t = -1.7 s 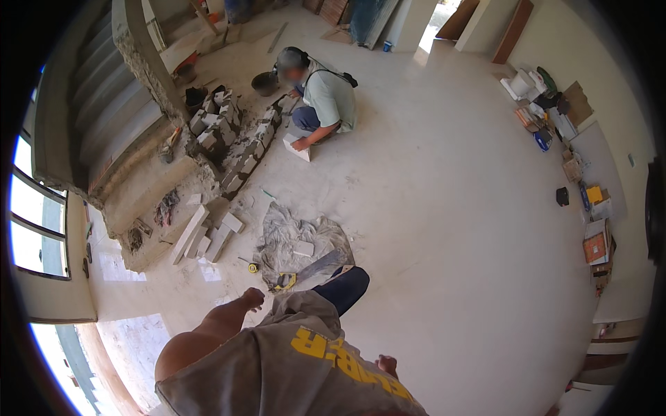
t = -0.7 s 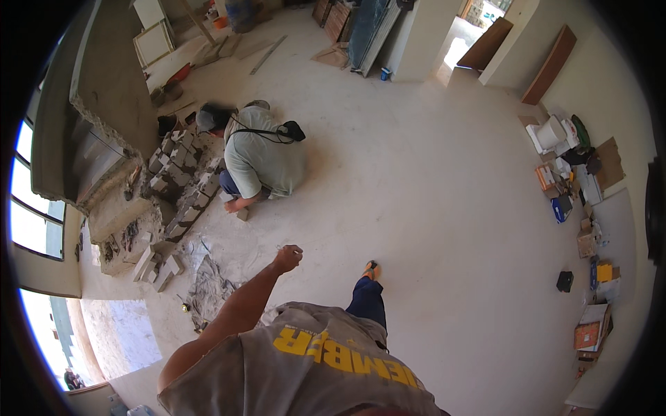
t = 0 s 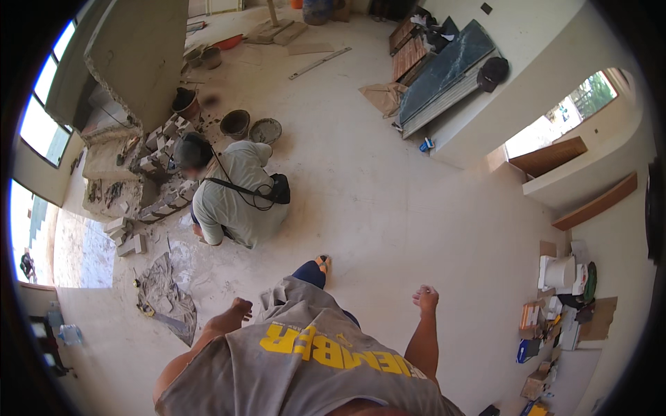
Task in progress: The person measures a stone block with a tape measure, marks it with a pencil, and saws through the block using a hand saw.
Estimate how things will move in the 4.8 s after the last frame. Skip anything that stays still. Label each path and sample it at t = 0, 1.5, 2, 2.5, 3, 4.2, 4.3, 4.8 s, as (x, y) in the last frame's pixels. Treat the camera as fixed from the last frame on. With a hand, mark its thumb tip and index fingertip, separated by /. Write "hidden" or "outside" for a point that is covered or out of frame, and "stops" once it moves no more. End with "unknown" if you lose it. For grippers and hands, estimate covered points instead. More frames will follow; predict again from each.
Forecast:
left hand: (250, 302)/(253, 305) (332, 109)/(330, 112) (335, 100)/(336, 104) (348, 77)/(350, 80) (282, 24)/(282, 26) (278, 46)/(278, 53) (278, 46)/(278, 52) (270, 43)/(270, 47)
right hand: (422, 284)/(420, 286) (417, 107)/(417, 109) (345, 22)/(342, 20) (346, 31)/(346, 33) (369, 25)/(371, 27) (302, 29)/(309, 30) (302, 29)/(309, 30) (294, 23)/(297, 22)

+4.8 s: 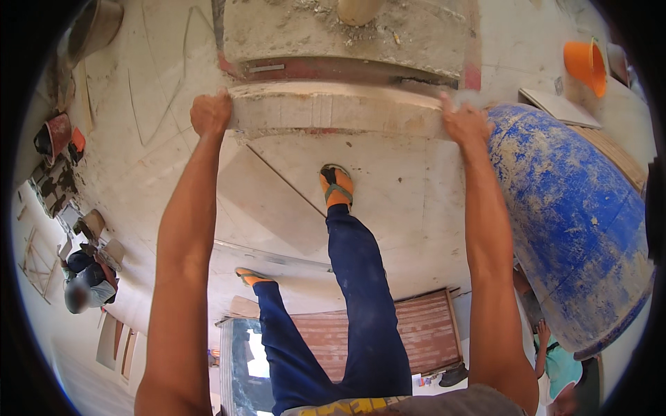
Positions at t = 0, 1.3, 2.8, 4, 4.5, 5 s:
large rectangular stone block: (338, 109) (226, 333) (131, 332) (104, 318) (94, 308) (78, 297)
left hand: (226, 91)/(211, 106) (288, 359)/(294, 356) (203, 365)/(205, 363) (137, 339)/(137, 338) (104, 325)/(103, 324) (93, 311)/(94, 310)
right hand: (433, 99)/(458, 100) (288, 352)/(257, 333) (135, 333)/(123, 321) (116, 322)/(110, 315) (106, 314)/(103, 307) (88, 302)/(86, 297)

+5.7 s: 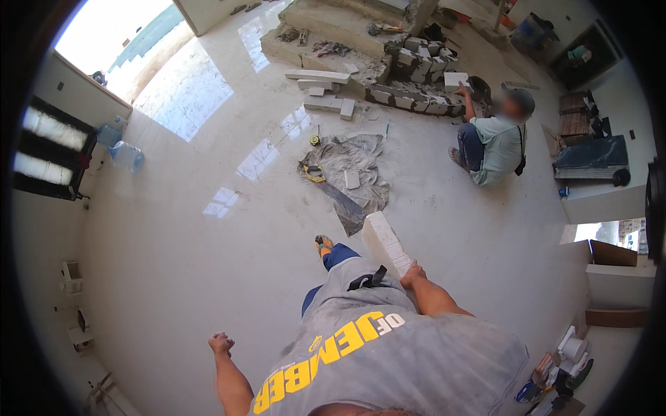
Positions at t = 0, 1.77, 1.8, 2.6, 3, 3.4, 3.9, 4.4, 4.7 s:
large rectangular stone block: (387, 246) (289, 175) (290, 172) (359, 157) (374, 164) stops
small white block offcut: (352, 179) (352, 179) (352, 179) (352, 179) (352, 179) (352, 179) (353, 179) (343, 152) (331, 121)
left hand: (220, 333)/(221, 332) (242, 108)/(242, 117) (241, 102)/(240, 112) (307, 125)/(313, 127) (322, 116)/(335, 118) (334, 126)/(349, 129) (366, 146)/(383, 144) stops
right hand: (397, 284)/(414, 265) (264, 174)/(281, 194) (267, 170)/(284, 188) (350, 165)/(370, 163) (370, 174)/(386, 164) (370, 171)/(386, 162) (343, 186)/(361, 184) (334, 159)/(353, 153) (357, 159)/(364, 160)

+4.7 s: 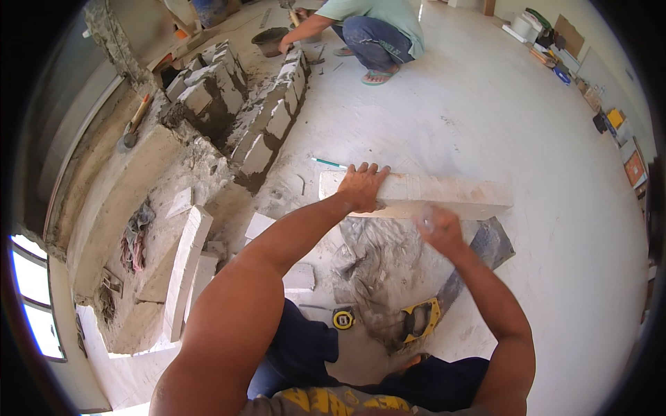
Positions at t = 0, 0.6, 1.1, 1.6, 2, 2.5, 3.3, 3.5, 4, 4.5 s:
large rectangular stone block: (416, 196) (436, 200) (444, 205) (435, 230) (429, 239) (417, 233) (414, 246) stops
left hand: (380, 207)/(383, 169) (388, 208)/(391, 173) (385, 204)/(390, 171) (380, 246)/(398, 210) (371, 231)/(366, 201) (332, 232)/(322, 247) (364, 281)/(360, 293) (361, 296)/(355, 297) (331, 331)/(338, 305) (327, 342)/(342, 306)
right hand: (415, 228)/(422, 211) (475, 212)/(493, 177) (488, 214)/(512, 196) (490, 205)/(501, 229) (482, 226)/(491, 232) (472, 195)/(485, 197) (436, 178)/(451, 179) (443, 192)/(460, 187) (436, 193)/(453, 174) (426, 162)/(451, 154)

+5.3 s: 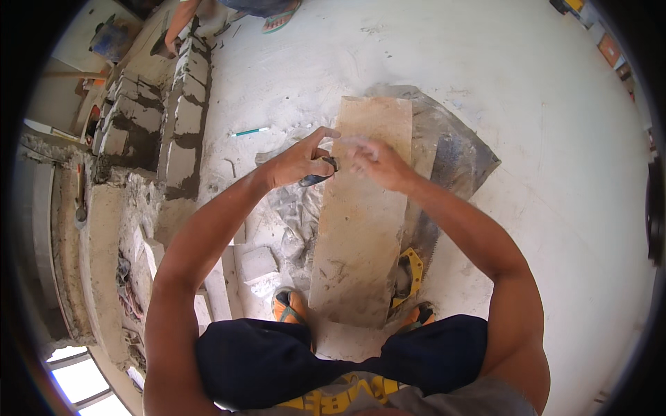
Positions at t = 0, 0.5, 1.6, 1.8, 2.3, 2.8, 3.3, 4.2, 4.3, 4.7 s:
yellow and black tape measure: (318, 172) (302, 120) (317, 102) (318, 101) (319, 101) (322, 102) (322, 110) (305, 171) (304, 176) (298, 211)
left hand: (333, 170)/(338, 142) (329, 115)/(322, 126) (341, 101)/(340, 108) (340, 102)/(340, 108) (339, 103)/(340, 109) (341, 104)/(341, 109) (341, 112)/(343, 118) (326, 165)/(326, 171) (326, 170)/(326, 176) (320, 203)/(320, 209)
right hand: (349, 151)/(348, 141) (400, 105)/(398, 102) (400, 108)/(400, 99) (401, 107)/(401, 98) (403, 107)/(402, 100) (400, 105)/(404, 101) (401, 113)/(405, 112) (388, 167)/(392, 167) (388, 174)/(392, 173) (385, 215)/(386, 212)

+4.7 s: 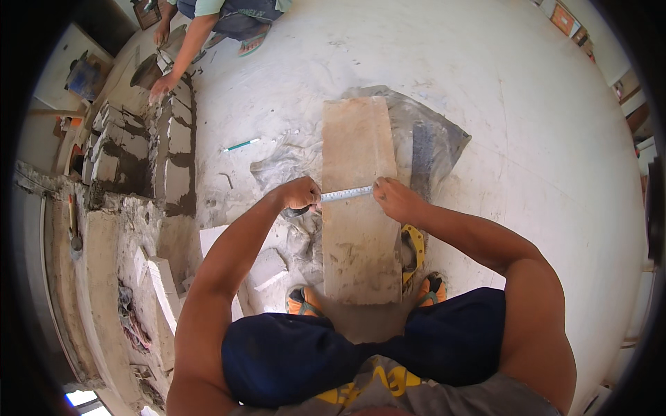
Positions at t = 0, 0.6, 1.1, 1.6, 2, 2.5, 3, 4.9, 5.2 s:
large rectangular stone block: (360, 200) (360, 200) (360, 200) (360, 200) (360, 200) (360, 200) (354, 195) hidden (373, 54)
yellow and black tape measure: (298, 209) (301, 233) (302, 238) (299, 278) (295, 275) (289, 260) (283, 244) stops
hand saw with yellow handle: (420, 189) (420, 189) (420, 189) (420, 189) (420, 189) (420, 189) (420, 189) (420, 189) (416, 207)
left hand: (317, 199)/(317, 206) (319, 221)/(320, 227) (321, 228)/(321, 234) (314, 263)/(316, 269) (320, 266)/(315, 262) (312, 237)/(289, 212) (310, 134)/(309, 148) unknown
right hand: (378, 197)/(379, 196) (386, 216)/(382, 210) (389, 225)/(384, 219) (388, 261)/(385, 254) (381, 255)/(376, 243) (381, 174)/(385, 165) (390, 136)/(388, 149) (387, 100)/(399, 74) (394, 288)/(403, 270)

